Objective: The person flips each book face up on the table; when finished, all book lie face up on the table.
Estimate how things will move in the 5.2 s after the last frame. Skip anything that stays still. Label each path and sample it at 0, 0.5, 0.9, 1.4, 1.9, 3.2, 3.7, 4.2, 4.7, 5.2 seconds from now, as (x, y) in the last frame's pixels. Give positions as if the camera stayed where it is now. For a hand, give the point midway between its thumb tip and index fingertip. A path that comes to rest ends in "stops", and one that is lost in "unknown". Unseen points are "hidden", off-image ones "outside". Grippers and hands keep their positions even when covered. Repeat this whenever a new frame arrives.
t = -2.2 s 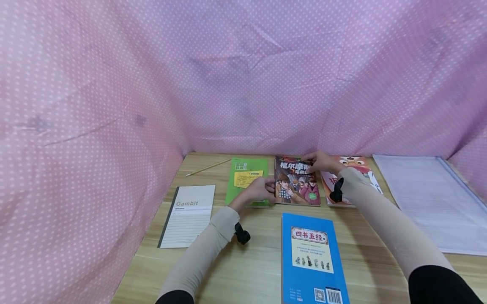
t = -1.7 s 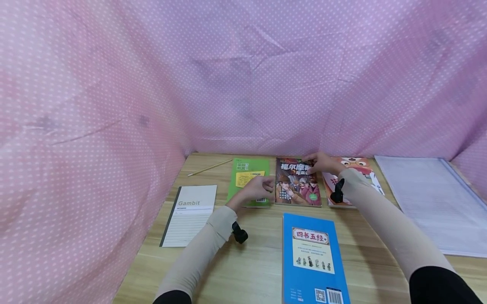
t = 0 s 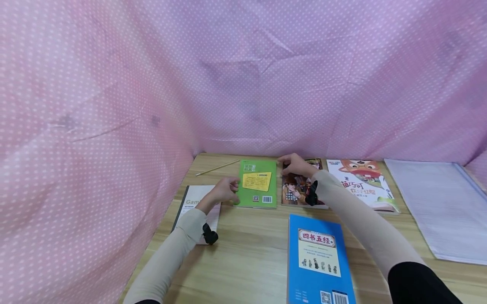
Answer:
green paperback book: (257, 182) (257, 183) (258, 183) (257, 183) (256, 181) (257, 179) (260, 178) (264, 177) stops
left hand: (237, 192) (237, 194) (239, 197) (238, 196) (237, 192) (237, 196) (242, 195) (248, 195) (254, 199) (255, 197)
right hand: (278, 167) (275, 166) (274, 168) (274, 169) (273, 167) (273, 158) (274, 152) (274, 149) (274, 148) (271, 145)

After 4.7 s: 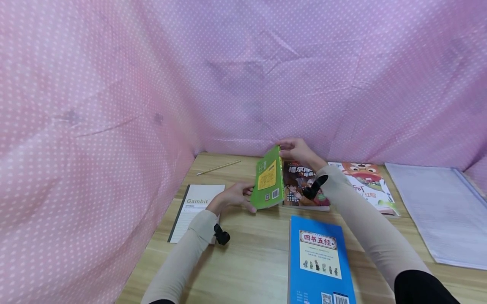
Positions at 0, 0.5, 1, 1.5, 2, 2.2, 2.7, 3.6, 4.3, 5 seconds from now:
green paperback book: (268, 178) (268, 177) (267, 175) (264, 173) (264, 173) (263, 173) (261, 174) (251, 174) (245, 175) (248, 177)
left hand: (256, 200) (257, 199) (259, 198) (259, 193) (260, 175) (261, 171) (255, 169) (241, 169) (229, 172) (229, 176)
right hand: (277, 149) (274, 147) (273, 145) (269, 144) (269, 143) (268, 143) (261, 145) (259, 159) (258, 165) (262, 167)

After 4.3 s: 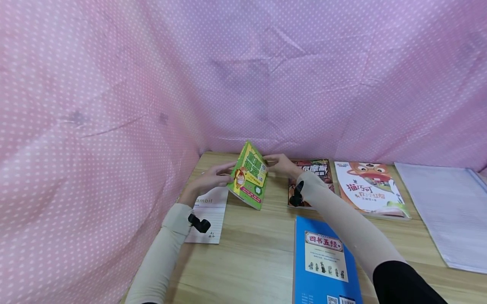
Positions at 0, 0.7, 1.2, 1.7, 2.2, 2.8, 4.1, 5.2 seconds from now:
green paperback book: (250, 175) (252, 177) (258, 178) (263, 181) (266, 182) (267, 183) (267, 181) (264, 179)
left hand: (233, 172) (233, 176) (237, 180) (242, 185) stops
right hand: (263, 165) (267, 166) (272, 167) (276, 169) (279, 169) (280, 170) (280, 168) (278, 166)

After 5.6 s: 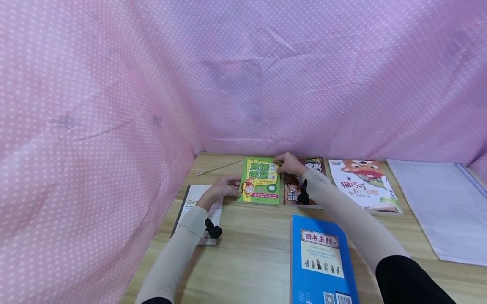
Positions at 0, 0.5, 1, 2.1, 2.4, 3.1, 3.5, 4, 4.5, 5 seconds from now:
blue paperback book: (323, 262) (323, 262) (323, 262) (323, 262) (324, 261) (325, 250) stops
left hand: (239, 188) (243, 183) (276, 207) (293, 248) (294, 249) (298, 258) (299, 264) (299, 259) stops
right hand: (273, 166) (274, 166) (288, 178) (339, 230) (338, 229) (341, 222) (341, 221) (342, 221) (342, 217) (333, 209)

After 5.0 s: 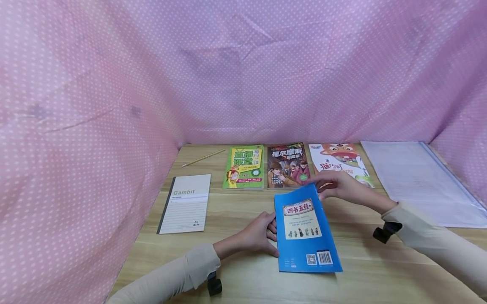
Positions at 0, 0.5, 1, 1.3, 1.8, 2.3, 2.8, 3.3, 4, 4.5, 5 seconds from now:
blue paperback book: (304, 227) (300, 223) (299, 223) (298, 223) (290, 222) (282, 222) (272, 224) (270, 228) (270, 228) (272, 229) (280, 228)
left hand: (281, 237) (282, 234) (283, 231) (286, 231) (285, 226) (276, 201) (267, 198) (259, 204) (258, 204) (259, 204) (262, 207)
right hand: (311, 190) (303, 182) (301, 180) (299, 180) (286, 177) (276, 178) (264, 181) (267, 194) (280, 201) (288, 202) (295, 200)

